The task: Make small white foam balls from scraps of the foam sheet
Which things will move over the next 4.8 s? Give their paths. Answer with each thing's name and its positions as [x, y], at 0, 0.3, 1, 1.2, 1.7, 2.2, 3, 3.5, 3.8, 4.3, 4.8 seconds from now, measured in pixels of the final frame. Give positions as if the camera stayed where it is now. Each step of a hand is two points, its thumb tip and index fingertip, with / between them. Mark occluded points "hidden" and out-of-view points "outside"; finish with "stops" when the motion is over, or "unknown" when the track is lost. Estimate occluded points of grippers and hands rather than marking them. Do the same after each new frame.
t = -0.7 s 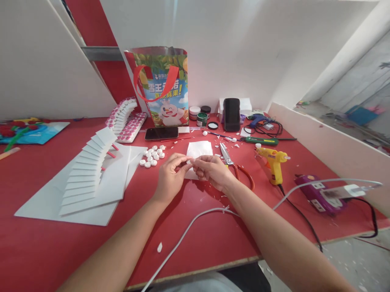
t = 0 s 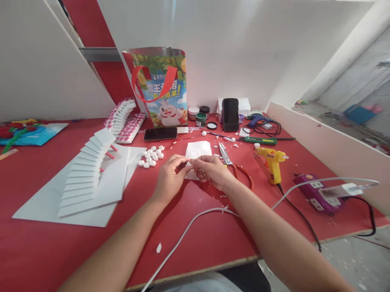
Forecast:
right hand: [188, 160]/[196, 167] [187, 161]/[196, 167] [189, 155]/[196, 167] [186, 164]/[195, 170] [186, 163]/[191, 170] [192, 158]/[193, 164] [193, 160]/[193, 164] [195, 159]/[194, 162] [201, 149]/[206, 156] [212, 155]/[213, 142] [211, 155]/[207, 153]

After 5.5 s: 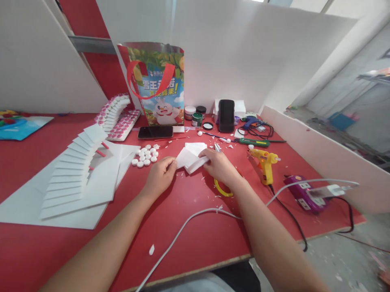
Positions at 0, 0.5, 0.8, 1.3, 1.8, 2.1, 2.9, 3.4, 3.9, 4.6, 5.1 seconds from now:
thin white foam sheet: [185, 158] [179, 150] [179, 147] [200, 167] [191, 165] [192, 173] [193, 179] [195, 180] [192, 179] [202, 182] [197, 183]
stack of white foam sheets: [197, 157] [201, 149] stops
left hand: [177, 160]/[178, 168] [171, 156]/[172, 163] [171, 156]/[174, 159] [184, 172]/[189, 167] [177, 159]/[176, 155] [181, 162]/[180, 161] [175, 160]/[176, 158] [173, 154]/[181, 162] [180, 161]/[179, 169] [182, 174]/[186, 177] [179, 176]/[185, 177]
right hand: [206, 163]/[199, 159] [211, 160]/[204, 159] [211, 153]/[208, 143] [208, 151]/[211, 143] [206, 153]/[205, 145] [199, 150]/[199, 145] [192, 165]/[187, 157] [196, 166]/[187, 166] [184, 172]/[188, 167] [196, 155]/[190, 152] [172, 141]/[163, 138]

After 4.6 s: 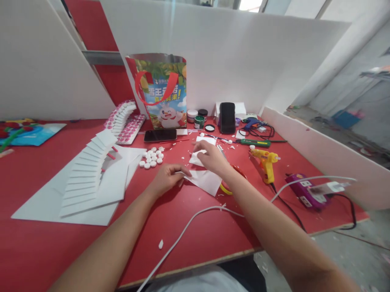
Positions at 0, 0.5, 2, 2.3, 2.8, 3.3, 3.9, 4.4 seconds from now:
thin white foam sheet: [205, 181] [201, 182] [200, 185] [200, 185] [200, 184] [198, 187] [193, 176] [198, 187]
left hand: [186, 174]/[190, 177] [184, 176]/[190, 177] [183, 174]/[185, 177] [184, 173]/[185, 176] [183, 173]/[185, 176] [184, 172]/[183, 178] [182, 169]/[184, 166] [185, 167]/[184, 166]
right hand: [199, 156]/[193, 153] [176, 143]/[168, 141] [176, 143]/[171, 141] [175, 139]/[171, 138] [179, 142]/[175, 143] [186, 157]/[188, 166] [189, 179]/[186, 181] [187, 179]/[186, 176]

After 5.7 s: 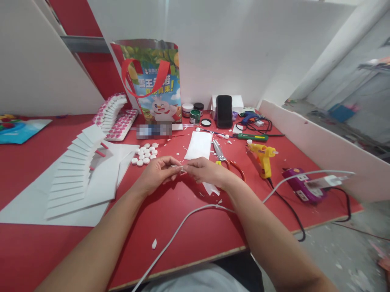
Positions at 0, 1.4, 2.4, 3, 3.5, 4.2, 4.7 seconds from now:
thin white foam sheet: [206, 183] [208, 186] [184, 168] [179, 164] [181, 163] [199, 182] [198, 180]
left hand: [184, 167]/[180, 168] [184, 172]/[180, 178] [184, 166]/[180, 176] [176, 159]/[180, 174] [177, 163]/[176, 170] [178, 166]/[175, 173] [178, 168]/[181, 170]
right hand: [180, 168]/[187, 176] [187, 170]/[190, 175] [184, 168]/[188, 176] [185, 164]/[188, 171] [182, 162]/[182, 165] [180, 162]/[185, 166] [182, 162]/[186, 165]

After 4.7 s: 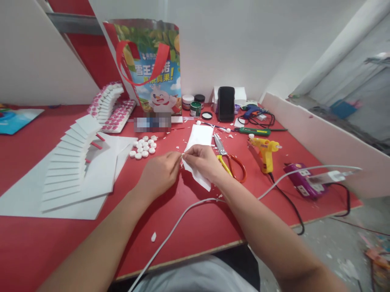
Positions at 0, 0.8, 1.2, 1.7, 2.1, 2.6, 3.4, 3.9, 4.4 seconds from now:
thin white foam sheet: [199, 174] [196, 169] [194, 176] [195, 167] [196, 171] [197, 169] [187, 153] [198, 156] [203, 176]
left hand: [178, 162]/[182, 164] [178, 153]/[183, 154] [178, 154]/[184, 155] [177, 152]/[181, 154] [178, 153]/[182, 154] [179, 153]/[181, 154] [179, 153]/[180, 153] [179, 157]/[180, 158] [180, 158]/[183, 161]
right hand: [183, 156]/[186, 159] [189, 140]/[187, 154] [181, 154]/[185, 158] [185, 145]/[189, 153] [183, 153]/[177, 159] [182, 154]/[185, 157] [187, 156]/[189, 158] [190, 142]/[195, 151] [185, 161]/[188, 163]

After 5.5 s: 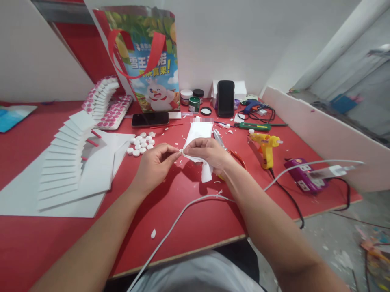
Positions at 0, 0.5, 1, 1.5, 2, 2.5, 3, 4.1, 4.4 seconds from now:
thin white foam sheet: [201, 165] [199, 165] [199, 165] [198, 166] [192, 168] [191, 167] [191, 167] [197, 165] [191, 166]
left hand: [180, 152]/[180, 156] [181, 155]/[180, 160] [179, 153]/[179, 157] [178, 151]/[180, 153] [177, 150]/[178, 154] [180, 150]/[182, 149] [179, 150]/[182, 149] [178, 150]/[180, 149] [176, 148]/[177, 146]
right hand: [183, 152]/[188, 152] [185, 155]/[189, 154] [181, 154]/[186, 156] [179, 150]/[185, 153] [178, 151]/[183, 154] [181, 147]/[184, 152] [182, 152]/[183, 156] [177, 153]/[179, 150] [178, 148]/[187, 155]

